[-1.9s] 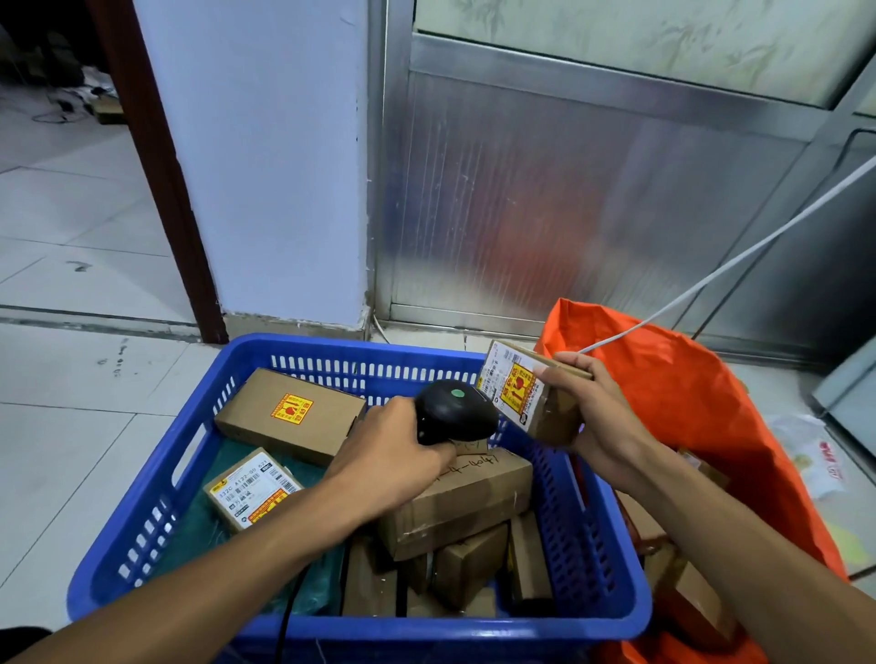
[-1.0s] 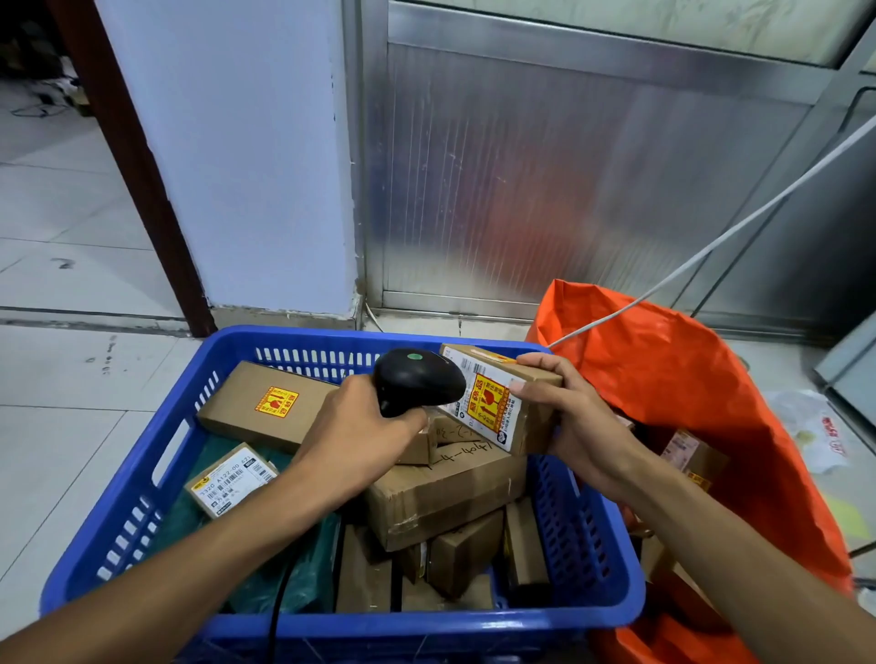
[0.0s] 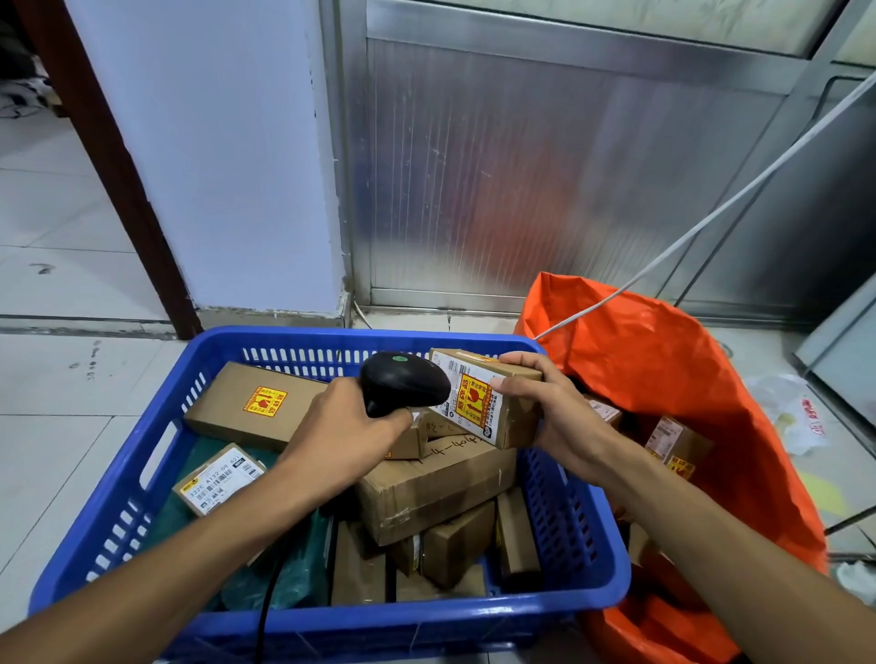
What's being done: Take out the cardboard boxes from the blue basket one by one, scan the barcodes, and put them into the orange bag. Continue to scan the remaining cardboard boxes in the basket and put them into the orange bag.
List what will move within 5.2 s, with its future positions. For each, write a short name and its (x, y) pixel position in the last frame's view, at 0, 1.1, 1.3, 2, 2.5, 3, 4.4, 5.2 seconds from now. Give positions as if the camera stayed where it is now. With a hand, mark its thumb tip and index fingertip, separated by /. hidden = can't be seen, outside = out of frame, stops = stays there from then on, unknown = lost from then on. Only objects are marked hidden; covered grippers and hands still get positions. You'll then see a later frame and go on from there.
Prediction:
black handheld barcode scanner: (400, 383) (406, 402) (409, 403) (414, 403) (419, 404) (416, 397) (353, 336) (371, 350)
small cardboard box with white label and yellow sticker: (480, 397) (647, 414) (665, 447) (683, 495) (650, 467) (652, 477) (659, 499) (659, 499)
small cardboard box with white label and yellow sticker: (222, 485) (222, 485) (222, 485) (222, 485) (222, 485) (222, 485) (259, 521) (407, 481)
left hand: (404, 412)/(394, 425) (407, 434)/(404, 428) (410, 436)/(406, 430) (411, 437)/(409, 445) (418, 433)/(416, 434) (418, 426)/(411, 432) (354, 373)/(349, 377) (375, 387)/(368, 388)
right hand: (491, 390)/(496, 362) (634, 390)/(657, 383) (642, 419)/(669, 419) (654, 476)/(687, 467) (636, 485)/(653, 455) (641, 483)/(659, 493) (234, 572)/(301, 476) (432, 523)/(432, 432)

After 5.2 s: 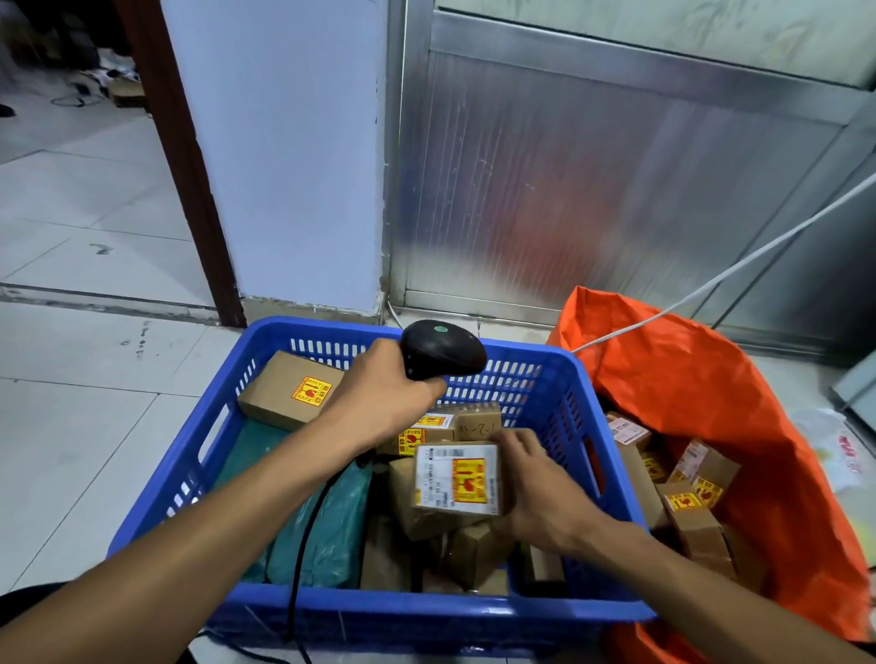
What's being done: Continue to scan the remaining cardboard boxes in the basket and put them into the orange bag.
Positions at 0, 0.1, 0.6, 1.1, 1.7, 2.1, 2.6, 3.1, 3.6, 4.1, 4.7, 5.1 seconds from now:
black handheld barcode scanner: (438, 350) (443, 355) (453, 374) (463, 384) (460, 387) (457, 388) (460, 390) (457, 391) (457, 396) (468, 403) stops
small cardboard box with white label and yellow sticker: (460, 478) (492, 462) (559, 395) (542, 401) (534, 407) (533, 406) (532, 409) (584, 393) (714, 417) (747, 490) (738, 507) (713, 478)
left hand: (442, 386)/(432, 386) (442, 389)/(433, 393) (449, 405)/(444, 409) (474, 421)/(481, 426) (481, 414)/(485, 405) (476, 414)/(478, 405) (479, 417)/(480, 410) (472, 420)/(475, 416) (473, 425)/(472, 419) (483, 432)/(482, 423) stops
right hand: (478, 521)/(480, 434) (512, 505)/(513, 420) (560, 448)/(591, 363) (549, 455)/(564, 365) (544, 459)/(558, 370) (544, 458)/(559, 370) (545, 458)/(559, 371) (593, 438)/(611, 354) (701, 422)/(750, 416) (753, 488)/(796, 508) (747, 507)/(760, 534) (715, 468)/(734, 484)

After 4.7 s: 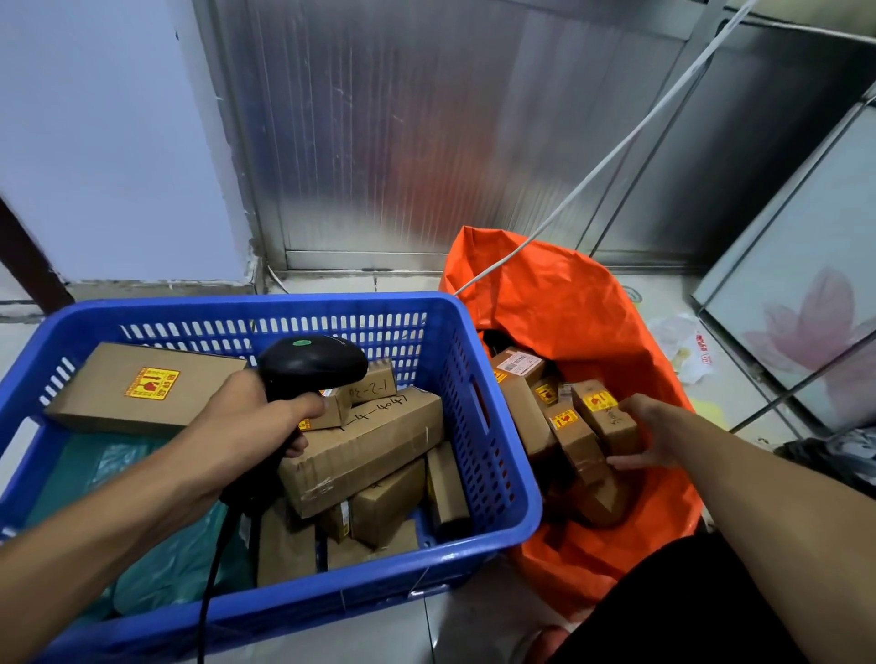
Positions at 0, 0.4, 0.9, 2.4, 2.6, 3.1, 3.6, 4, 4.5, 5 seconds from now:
black handheld barcode scanner: (304, 370) (304, 368) (300, 361) (303, 340) (310, 343) (315, 342) (305, 340) (285, 337) (284, 342) (279, 347)
small cardboard box with white label and yellow sticker: (605, 416) (584, 394) (577, 396) (577, 396) (577, 396) (577, 396) (577, 396) (577, 396) (577, 396) hidden
long taped cardboard box with handwritten numbers: (361, 449) (361, 449) (361, 449) (378, 440) (383, 436) (376, 436) (381, 422) (386, 414) (436, 414) (433, 397)
left hand: (325, 398)/(326, 393) (325, 396)/(325, 392) (317, 391)/(318, 385) (320, 372)/(317, 378) (322, 380)/(320, 384) (322, 378)/(319, 382) (317, 377)/(318, 382) (298, 370)/(300, 375) (296, 380)/(298, 381) (295, 383)/(295, 380)
right hand: (611, 415)/(623, 436) (584, 385)/(603, 395) (452, 347)/(455, 353) (310, 499)/(301, 440) (313, 492)/(309, 435) (289, 494)/(285, 435) (342, 471)/(344, 399) (397, 442)/(390, 367) (483, 456)/(471, 362) (493, 439)/(492, 361)

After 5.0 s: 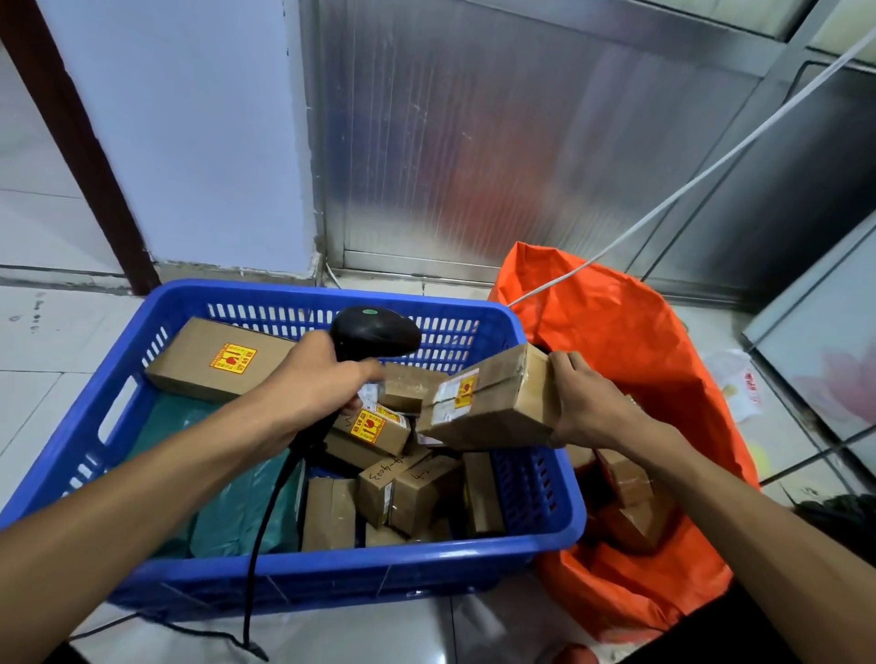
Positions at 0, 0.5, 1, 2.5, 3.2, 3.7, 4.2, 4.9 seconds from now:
black handheld barcode scanner: (370, 335) (371, 334) (360, 332) (348, 323) stops
long taped cardboard box with handwritten numbers: (489, 400) (465, 355) (461, 348) (454, 348) (470, 352) (467, 354) (463, 352) (452, 342)
left hand: (381, 369)/(379, 367) (379, 365)/(379, 365) (376, 359)/(372, 356) (371, 350)/(364, 359) stops
right hand: (545, 446)/(549, 372) (523, 400)/(536, 331) (525, 396)/(530, 325) (518, 391)/(523, 321) (534, 399)/(541, 327) (530, 395)/(537, 329) (529, 392)/(536, 326) (517, 384)/(526, 316)

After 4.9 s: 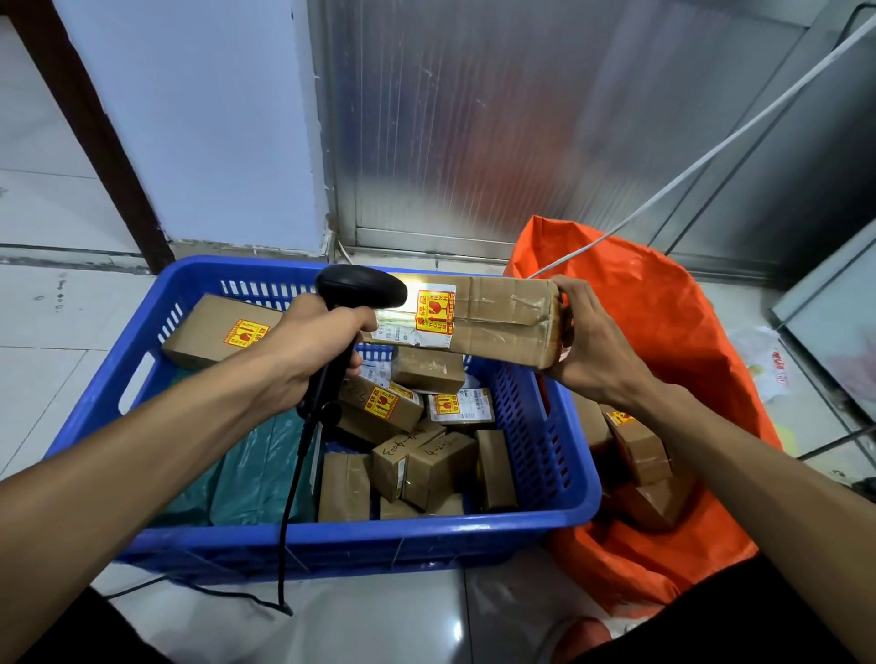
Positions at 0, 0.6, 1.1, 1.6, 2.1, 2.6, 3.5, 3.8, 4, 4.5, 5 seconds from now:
black handheld barcode scanner: (355, 292) (355, 293) (352, 292) (351, 292) (384, 318) (387, 340) (398, 361) (399, 362) stops
long taped cardboard box with handwritten numbers: (464, 316) (460, 319) (462, 317) (466, 313) (498, 340) (497, 375) (498, 386) stops
left hand: (374, 322)/(369, 329) (375, 321)/(367, 331) (373, 321)/(368, 332) (370, 324)/(365, 332) (382, 350)/(369, 343) (376, 361)/(350, 356) (382, 381)/(357, 370) stops
right hand: (532, 359)/(542, 289) (525, 358)/(537, 287) (531, 359)/(541, 288) (533, 358)/(546, 286) (589, 375)/(571, 293) (597, 395)/(565, 316) (598, 399)/(562, 326) stops

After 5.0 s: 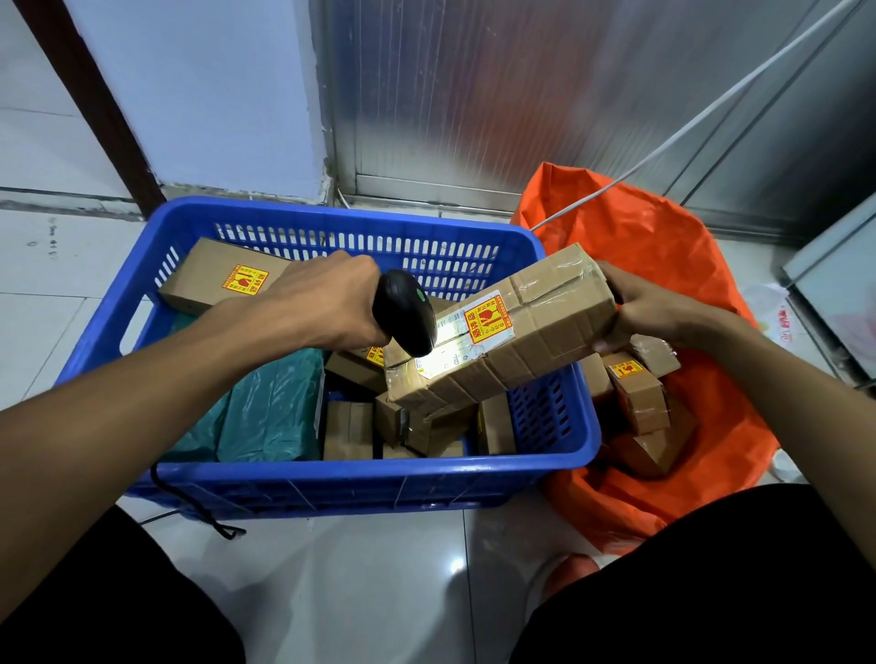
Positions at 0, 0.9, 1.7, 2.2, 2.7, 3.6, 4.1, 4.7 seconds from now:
black handheld barcode scanner: (402, 311) (402, 312) (405, 305) (403, 308) (405, 308) (389, 274) (341, 198) (328, 182)
long taped cardboard box with handwritten numbers: (500, 331) (498, 331) (497, 331) (497, 326) (499, 324) (501, 314) (505, 215) (460, 217)
left hand: (388, 328)/(365, 315) (384, 325)/(363, 314) (392, 321)/(365, 311) (389, 325)/(365, 314) (388, 329)/(370, 316) (376, 305)/(352, 296) (368, 233)/(353, 244) (356, 205)/(348, 214)
right hand: (602, 348)/(566, 275) (598, 347)/(563, 274) (599, 345)/(563, 275) (599, 345)/(564, 269) (601, 343)/(566, 268) (593, 339)/(571, 262) (549, 287)/(580, 193) (533, 293)/(539, 195)

